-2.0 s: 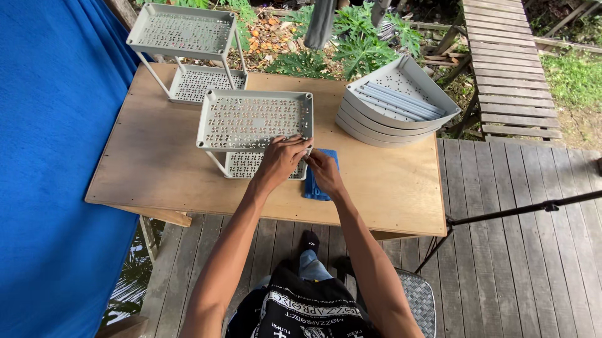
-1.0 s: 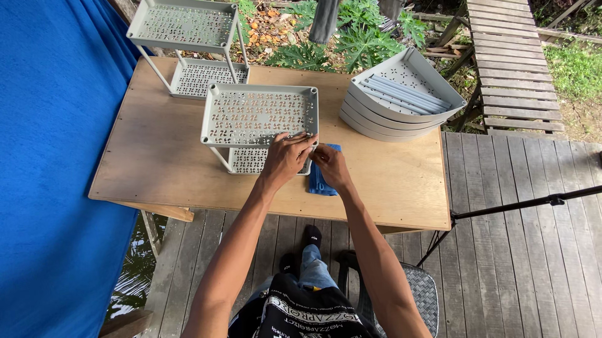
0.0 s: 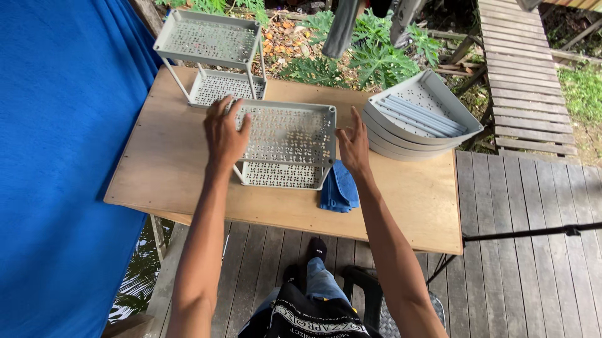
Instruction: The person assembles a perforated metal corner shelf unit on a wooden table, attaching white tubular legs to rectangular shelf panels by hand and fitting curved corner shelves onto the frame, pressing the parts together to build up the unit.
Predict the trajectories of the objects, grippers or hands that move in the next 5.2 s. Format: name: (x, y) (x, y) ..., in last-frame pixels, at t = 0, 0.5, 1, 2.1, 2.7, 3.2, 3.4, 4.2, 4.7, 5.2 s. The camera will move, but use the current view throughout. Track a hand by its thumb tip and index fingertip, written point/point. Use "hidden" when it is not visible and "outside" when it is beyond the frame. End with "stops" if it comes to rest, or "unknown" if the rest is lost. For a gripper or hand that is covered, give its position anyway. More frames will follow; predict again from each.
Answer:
two-tier rectangular perforated rack: (284, 141) (280, 135) (280, 138) (315, 65) (321, 43) (335, 42) (332, 46) (328, 53) (308, 56) (304, 61)
metal wristwatch: hidden hidden hidden hidden (321, 90) (324, 118) (312, 125) (303, 138) (293, 143) (293, 143)
left hand: (249, 116)/(242, 98) (243, 117)/(232, 95) (244, 120)/(232, 97) (267, 53)/(257, 57) (269, 42)/(263, 40) (326, 129)/(320, 122) (314, 133)/(309, 131) (303, 149)/(296, 140) (251, 83)/(245, 83) (246, 61)/(247, 46)
right hand: (338, 131)/(354, 108) (316, 129)/(336, 102) (316, 130)/(337, 102) (370, 64)/(367, 66) (370, 37)/(364, 39) (387, 44)/(386, 50) (385, 48)/(383, 53) (381, 58)/(378, 61) (359, 52)/(358, 56) (351, 54)/(347, 60)

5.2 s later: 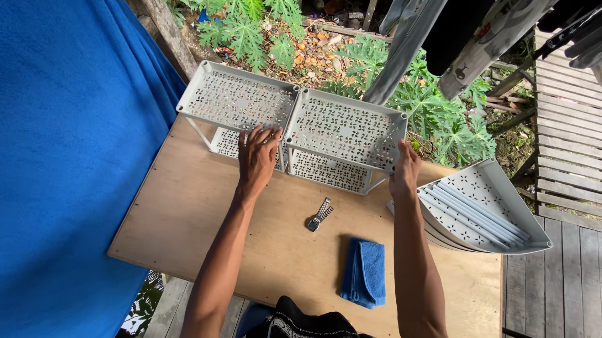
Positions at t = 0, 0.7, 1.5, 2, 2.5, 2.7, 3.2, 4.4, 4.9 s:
two-tier rectangular perforated rack: (343, 137) (343, 136) (326, 131) (310, 126) (302, 133) stops
gray corner shelf tray with loose tubes: (481, 211) (481, 211) (481, 211) (481, 211) (481, 211) (481, 211) (481, 211) (558, 219) (498, 211)
gray perforated corner shelf tray: hidden hidden hidden hidden hidden hidden hidden (443, 213) (368, 221)
left hand: (277, 145)/(280, 129) (275, 144)/(280, 128) (259, 135)/(264, 121) (241, 131)/(245, 118) (261, 138)/(261, 120) (334, 165)/(339, 155) (431, 214)/(417, 200) (412, 211)/(403, 203) (329, 233)/(330, 230)
right hand: (403, 141)/(395, 141) (400, 140)/(400, 138) (381, 131)/(374, 132) (361, 123)/(354, 132) (372, 148)/(372, 140) (420, 182)/(413, 172) (549, 253)/(564, 247) outside (567, 256)/(557, 257)

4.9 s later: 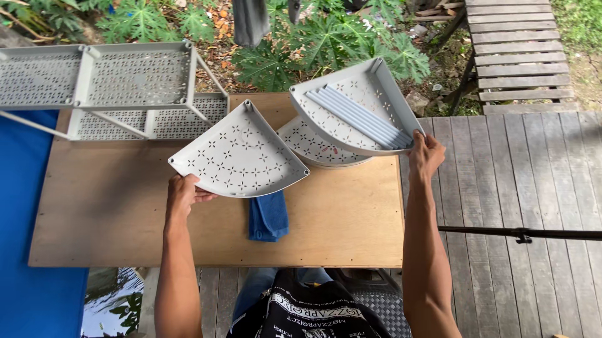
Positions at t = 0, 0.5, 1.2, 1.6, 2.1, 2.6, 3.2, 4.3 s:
folded blue cloth: (269, 216) (269, 216) (269, 216) (267, 208) (269, 218) (363, 230) (375, 225) (374, 218)
gray corner shelf tray with loose tubes: (358, 110) (337, 126) stops
gray perforated corner shelf tray: (241, 157) (224, 167) (214, 174) (163, 216) (159, 245) (263, 234) (284, 228) (282, 223)
left hand: (196, 178)/(206, 175) (181, 194)/(190, 193) (171, 198)/(181, 195) (127, 243)/(138, 238) (126, 269)/(141, 267) (224, 245)/(234, 240) (244, 236)/(240, 235) (277, 128)/(279, 123)
right hand: (418, 130)/(415, 136) (390, 139)/(390, 146) (346, 144)/(342, 141) (249, 207)/(273, 192) (257, 224)/(271, 211) (361, 233)/(372, 225) (373, 221)/(401, 204) (319, 146)/(323, 139)

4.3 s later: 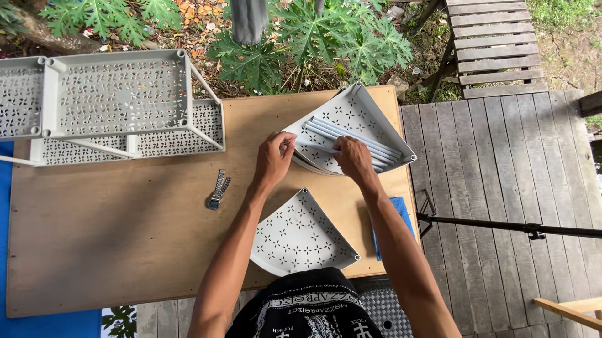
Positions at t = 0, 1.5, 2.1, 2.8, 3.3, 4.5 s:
white tubular leg: (325, 148) (319, 170) (317, 174) (311, 180) (317, 178) (329, 179)
left hand: (293, 142)/(294, 136) (274, 188)/(273, 179) (277, 187)/(276, 177) (281, 188)/(280, 179) (285, 189)/(286, 182) (291, 192)/(283, 190)
right hand: (332, 154)/(336, 147) (316, 176)/(315, 171) (314, 178)/(312, 171) (310, 183)/(310, 176) (312, 179)/(312, 172) (316, 184)/(316, 180)

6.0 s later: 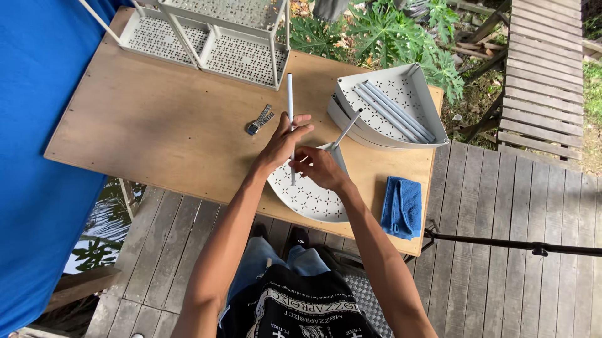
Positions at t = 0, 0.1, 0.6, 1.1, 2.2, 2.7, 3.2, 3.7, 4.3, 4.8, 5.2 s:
gray perforated corner shelf tray: (309, 190) (308, 190) (321, 187) (319, 188) (310, 188) stops
white tubular leg: (292, 130) (288, 130) (284, 147) (264, 154) (248, 157) stops
white tubular leg: hidden hidden hidden hidden hidden (400, 109) (390, 109) (444, 92) (385, 204) (423, 237) (409, 232)
left hand: (308, 127)/(302, 119) (306, 129)/(299, 119) (258, 175)/(252, 156) (261, 174)/(260, 160) (315, 178)/(317, 175) (385, 144)/(386, 134) (385, 135)/(382, 128) (388, 148)/(390, 136) (331, 213)/(334, 205) (346, 232)/(347, 220) (342, 227)/(347, 223)
right hand: (295, 164)/(295, 161) (290, 164)/(294, 165) (270, 161)/(274, 158) (261, 165)/(264, 161) (332, 169)/(332, 164) (404, 135)/(405, 124) (394, 130)/(393, 124) (409, 121)/(413, 117) (338, 213)/(341, 206) (373, 226)/(375, 223) (362, 224)/(364, 221)

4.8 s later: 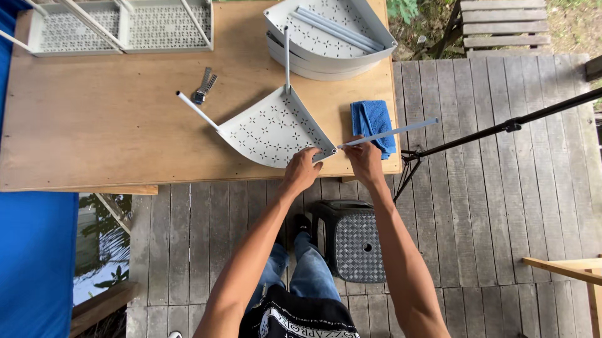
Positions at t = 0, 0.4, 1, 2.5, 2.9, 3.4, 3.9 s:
gray corner shelf tray with loose tubes: (331, 23) (331, 23) (331, 23) (331, 23) (331, 23) (350, 10) outside
gray perforated corner shelf tray: (277, 131) (275, 132) (260, 131) stops
gray perforated corner shelf tray: hidden hidden hidden hidden hidden (304, 46) (311, 1)
white tubular leg: (388, 133) (376, 137) (327, 135) stops
left hand: (321, 163)/(319, 151) (317, 160)/(322, 155) (305, 154)/(309, 150) (299, 115)/(301, 107) (301, 71)/(293, 64) (304, 50)/(283, 53) (297, 28)/(262, 27)
right hand: (344, 148)/(346, 145) (336, 151)/(337, 148) (321, 147)/(320, 144) (340, 118)/(334, 106) (356, 56)/(355, 68) (378, 37)/(366, 46) (435, 43)/(417, 46)

